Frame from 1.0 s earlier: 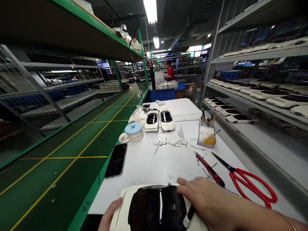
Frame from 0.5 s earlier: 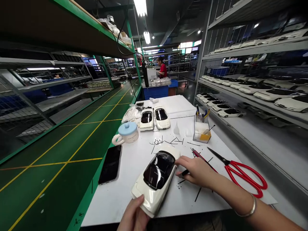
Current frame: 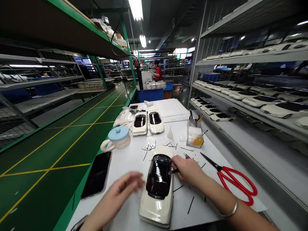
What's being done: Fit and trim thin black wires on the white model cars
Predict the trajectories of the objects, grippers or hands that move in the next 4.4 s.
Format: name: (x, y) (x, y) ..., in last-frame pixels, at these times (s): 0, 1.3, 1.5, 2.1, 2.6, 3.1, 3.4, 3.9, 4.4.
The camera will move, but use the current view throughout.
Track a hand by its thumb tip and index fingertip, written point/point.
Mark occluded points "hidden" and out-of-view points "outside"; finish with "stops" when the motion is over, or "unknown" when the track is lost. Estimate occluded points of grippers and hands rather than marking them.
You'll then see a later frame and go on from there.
white model car: (159, 182) (157, 171) (157, 171) (157, 171) (159, 172) (166, 181) (168, 182) (163, 170) (154, 170)
black metal tweezers: (175, 171) hidden hidden hidden outside (217, 182) (213, 182) (199, 187) (168, 186)

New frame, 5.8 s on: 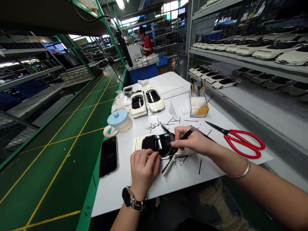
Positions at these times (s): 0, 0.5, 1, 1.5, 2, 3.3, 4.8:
black metal tweezers: (183, 138) (180, 111) (163, 114) (162, 115) (164, 112) (184, 153) (185, 155)
right hand: (169, 144)/(180, 143) (168, 115)/(175, 114) (157, 117)/(162, 116) (156, 120)/(161, 118) (157, 115)/(164, 115) (180, 148)/(187, 156) (182, 156)/(185, 156)

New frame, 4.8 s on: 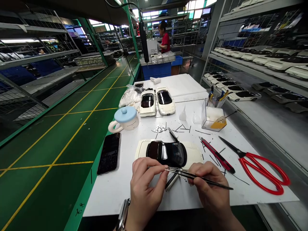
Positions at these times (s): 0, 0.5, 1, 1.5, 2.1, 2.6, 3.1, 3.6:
black metal tweezers: (200, 178) (202, 179) (204, 180) (207, 180) (304, 175) (260, 163) (251, 165) (230, 171)
red-handled scissors: (254, 165) (254, 165) (254, 165) (254, 165) (254, 165) (248, 164) (231, 166) (201, 169)
left hand: (163, 170)/(167, 170) (164, 170)/(164, 163) (161, 166)/(165, 165) (160, 166)/(163, 163) (159, 177)/(164, 176) (160, 183)/(165, 182) (161, 181)/(163, 181) (161, 182)/(161, 182)
right hand: (195, 178)/(199, 179) (195, 177)/(201, 179) (193, 176)/(199, 177) (196, 174)/(201, 176) (270, 160)/(258, 165) (253, 172)/(257, 168) unknown

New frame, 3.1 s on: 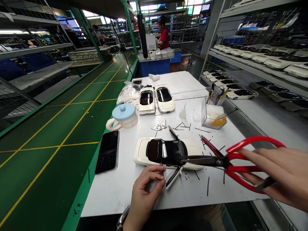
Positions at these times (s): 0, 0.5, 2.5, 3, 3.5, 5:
black metal tweezers: (253, 163) (237, 170) (219, 132) (226, 144) stops
red-handled scissors: (231, 164) (203, 167) (252, 156) (246, 157) stops
small translucent glue bottle: (183, 113) (183, 113) (183, 113) (182, 111) (197, 140) (184, 168)
thin black wire: (163, 171) (162, 172) (167, 192) stops
left hand: (162, 179)/(163, 180) (161, 181)/(162, 180) (154, 183)/(154, 193) (151, 180)/(152, 192) (152, 181)/(152, 192) (157, 187)/(156, 196)

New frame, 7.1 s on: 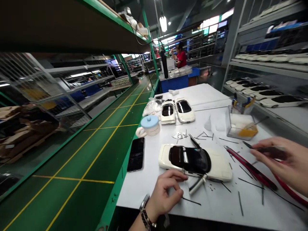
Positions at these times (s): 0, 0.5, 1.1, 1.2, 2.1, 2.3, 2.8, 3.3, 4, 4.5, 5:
black metal tweezers: (265, 151) (216, 169) (218, 170) (218, 171) (218, 174) (218, 175) (217, 174) (218, 175) (218, 177) (218, 174) (217, 174)
left hand: (186, 193)/(183, 201) (184, 193)/(183, 200) (183, 191)/(183, 199) (180, 182)/(182, 186) (185, 166)/(184, 156) stops
right hand: (251, 153)/(254, 150) (198, 169)/(207, 172) (200, 169)/(207, 171) (201, 170)/(208, 172) (202, 173)/(208, 176) (202, 173)/(208, 176) (202, 173)/(208, 176) (202, 174)/(210, 177) (202, 174)/(209, 178) (202, 173)/(208, 176) (201, 172)/(206, 175)

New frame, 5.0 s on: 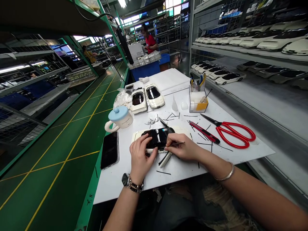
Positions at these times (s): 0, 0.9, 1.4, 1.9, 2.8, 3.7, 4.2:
black metal tweezers: (174, 145) (178, 140) (215, 96) (251, 105) (182, 142) (237, 124) (231, 89)
thin applicator stick: (207, 95) (207, 95) (207, 95) (227, 98) (166, 142) (219, 114) (208, 97)
right hand: (166, 148)/(170, 149) (169, 145)/(174, 144) (209, 94)/(211, 86) (225, 99)/(228, 87) (170, 139)/(169, 136) (212, 116)/(218, 112) (214, 89)/(216, 86)

